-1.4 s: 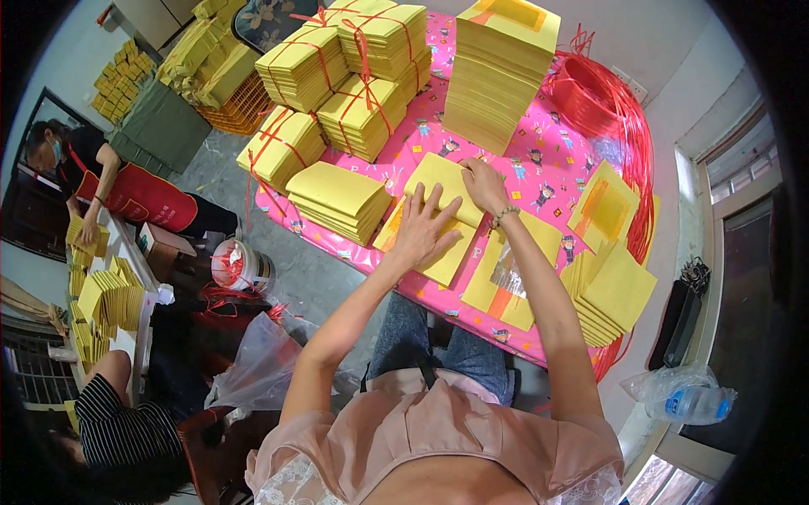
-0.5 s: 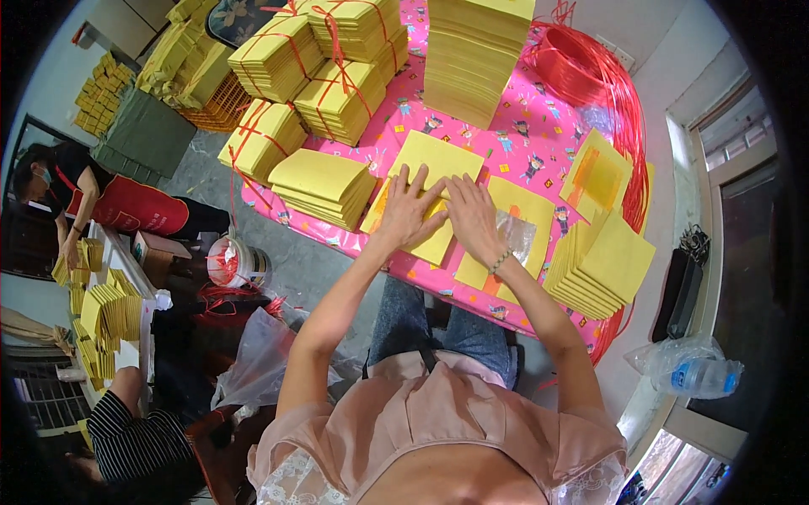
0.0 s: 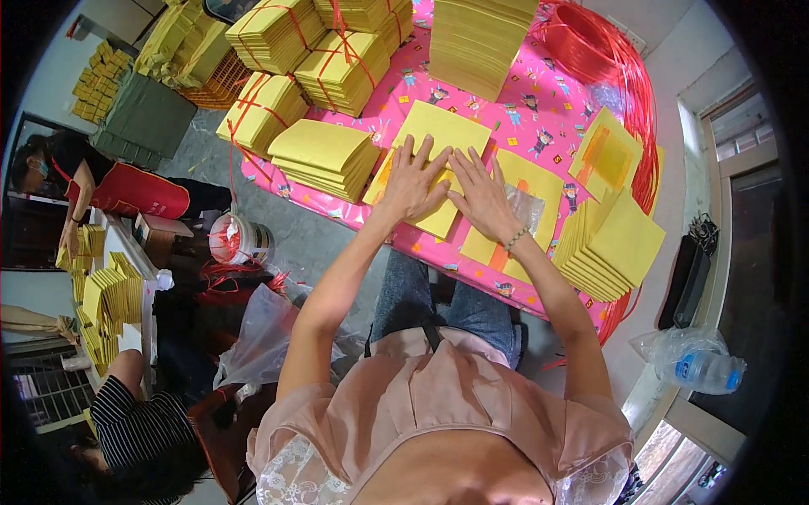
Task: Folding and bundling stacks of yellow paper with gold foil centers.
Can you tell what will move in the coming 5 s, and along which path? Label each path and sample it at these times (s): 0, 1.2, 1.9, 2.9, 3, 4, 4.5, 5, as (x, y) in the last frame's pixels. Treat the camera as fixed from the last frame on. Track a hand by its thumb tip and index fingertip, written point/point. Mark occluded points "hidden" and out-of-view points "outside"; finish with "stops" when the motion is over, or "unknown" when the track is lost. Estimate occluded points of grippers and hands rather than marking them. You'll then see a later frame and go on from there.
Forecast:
yellow paper sheets with gold foil: (445, 131) (444, 133) (423, 120) (319, 151) (320, 153) (329, 152) (321, 142) (321, 142)
yellow paper sheets with gold foil: (432, 218) (432, 218) (432, 218) (432, 218) (432, 218) (432, 218) (423, 171) (424, 170)
left hand: (449, 184)/(449, 149) (434, 168)/(420, 133) (420, 135)/(378, 103) (322, 163)/(296, 148) (322, 163)/(295, 149) (318, 171)/(300, 149) unknown
right hand: (452, 192)/(454, 157) (454, 184)/(454, 157) (449, 167)/(451, 146) (364, 163)/(354, 155) (364, 164)/(354, 156) (421, 209)/(422, 193) (435, 226)/(438, 219) (438, 209)/(442, 211)

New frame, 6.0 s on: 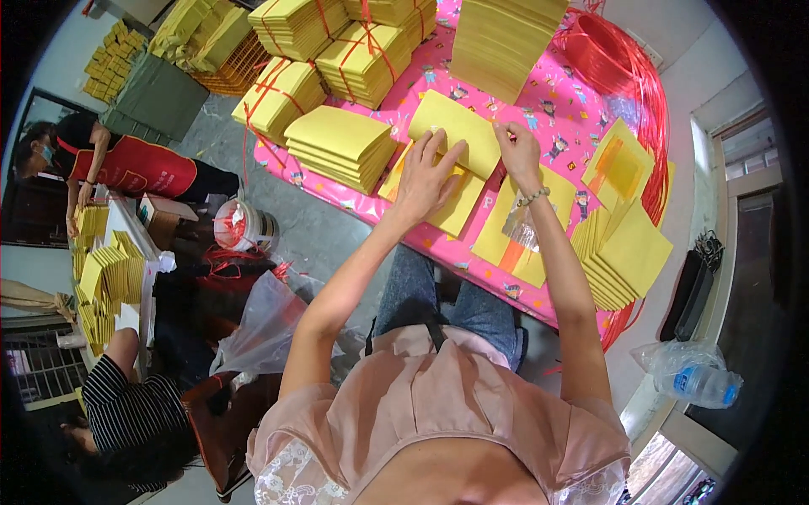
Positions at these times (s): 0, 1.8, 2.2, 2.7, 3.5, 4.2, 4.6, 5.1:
yellow paper sheets with gold foil: (458, 133) (459, 131) (462, 135) (463, 141) (468, 129) (335, 106) (333, 133) (339, 139)
left hand: (454, 177)/(461, 144) (457, 183)/(457, 154) (455, 184)/(455, 152) (446, 180)/(449, 145) (450, 149)/(418, 109) (328, 114)/(283, 102) (324, 142)/(283, 135) (337, 153)/(286, 145)
right hand: (495, 124)/(498, 130) (463, 178)/(469, 151) (455, 196)/(465, 161) (447, 200)/(458, 162) (472, 161)/(474, 154) (381, 127)/(360, 109) (368, 155)/(350, 140) (380, 170)/(359, 152)

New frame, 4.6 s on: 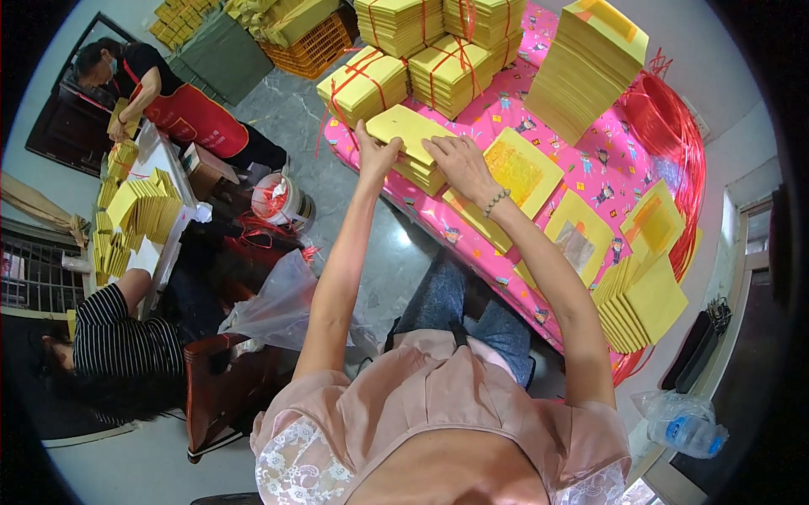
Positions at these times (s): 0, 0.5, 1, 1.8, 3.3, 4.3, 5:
yellow paper sheets with gold foil: (411, 131) (416, 138) (413, 139) (397, 118) (643, 287) (644, 283) (621, 269)
stack of folded yellow paper: (413, 150) (413, 150) (413, 149) (405, 125) (641, 295) (641, 292) (620, 279)
left hand: (399, 137)/(360, 121) (411, 150)/(363, 130) (405, 148)/(404, 154) (379, 123)/(382, 105) (658, 281)/(649, 282) (659, 279)/(647, 276) (631, 258)/(624, 264)
right hand: (440, 160)/(427, 142) (446, 177)/(432, 155) (441, 150)/(449, 130) (484, 197)/(496, 169) (591, 342)/(604, 337) (601, 337)/(618, 344) (639, 304)/(639, 290)

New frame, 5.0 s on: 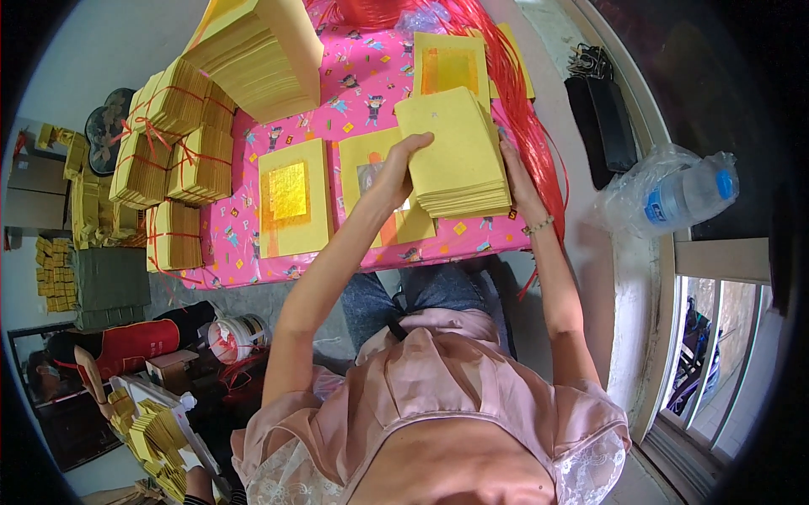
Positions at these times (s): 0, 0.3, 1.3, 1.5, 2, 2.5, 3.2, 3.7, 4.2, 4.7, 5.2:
yellow paper sheets with gold foil: (449, 141) (450, 138) (466, 128) (470, 124) (478, 123) (474, 123) (473, 126) (470, 130) (454, 130) (474, 127) (480, 126)
stack of folded yellow paper: (453, 151) (455, 150) (467, 145) (471, 145) (477, 143) (474, 143) (473, 147) (470, 148) (456, 146) (473, 144) (480, 143)
left hand: (428, 131)/(441, 137) (428, 129)/(442, 132) (409, 138)/(437, 130) (412, 136)/(444, 128) (418, 136)/(440, 129) (415, 132)/(444, 127) (422, 140)/(444, 134) (436, 162)/(436, 147) (391, 109)/(424, 104) (412, 108)/(428, 87) (409, 102)/(427, 81)

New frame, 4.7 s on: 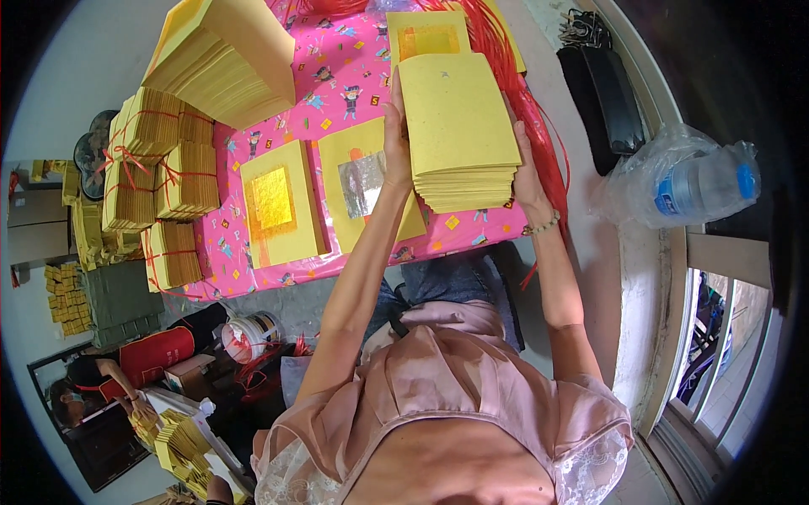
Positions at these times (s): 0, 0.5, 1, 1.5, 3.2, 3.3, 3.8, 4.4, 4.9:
red plastic ribbon strand: hidden hidden hidden hidden (477, 32) (475, 32) (465, 78) (460, 119) (463, 120)
left hand: (385, 100)/(404, 72) (380, 94)/(403, 66) (390, 70)/(432, 72) (390, 76)/(433, 77) (375, 1)/outside (383, 1)/(419, 1) (338, 61)/(377, 52) (373, 99)/(394, 93) (394, 131)/(413, 132)
right hand: (520, 121)/(497, 98) (530, 132)/(518, 100) (456, 206)/(512, 158) (463, 203)/(507, 158) (534, 70)/(535, 67) (529, 69)/(528, 66) (556, 77)/(535, 80) (533, 104)/(523, 95) (516, 121)/(511, 120)

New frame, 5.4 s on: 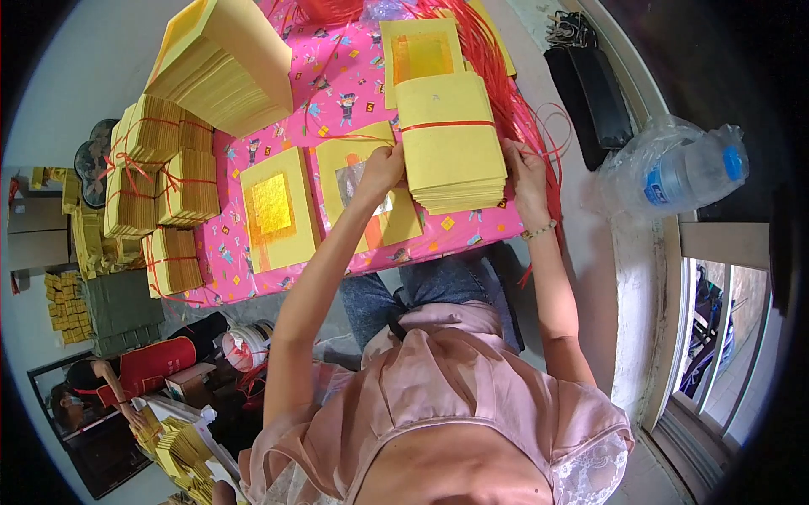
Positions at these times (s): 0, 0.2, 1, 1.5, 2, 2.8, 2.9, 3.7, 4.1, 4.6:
stack of folded yellow paper: (451, 143) (454, 141) (464, 144) (462, 142) (452, 131) (324, 122) (322, 124) (291, 190) (295, 208) (297, 214)
red plastic ribbon strand: (450, 124) (452, 124) (462, 124) (461, 124) (456, 122) (257, 132) (254, 133) (288, 111) (284, 117) (313, 160)
left hand: (403, 139)/(408, 160) (415, 137)/(422, 152) (436, 138)/(439, 147) (434, 134)/(446, 140) (422, 121)/(445, 123) (268, 125)/(285, 104) (262, 127)/(280, 105) (340, 190)/(344, 175) (374, 220)/(374, 200) (344, 194)/(340, 169)
right hand: (509, 138)/(501, 142) (503, 146)/(497, 157) (503, 147)/(500, 160) (507, 146)/(500, 159) (514, 127)/(508, 138) (381, 53)/(370, 56) (379, 52)/(367, 55) (318, 102)/(320, 111) (320, 133)/(321, 135) (346, 133)/(329, 132)

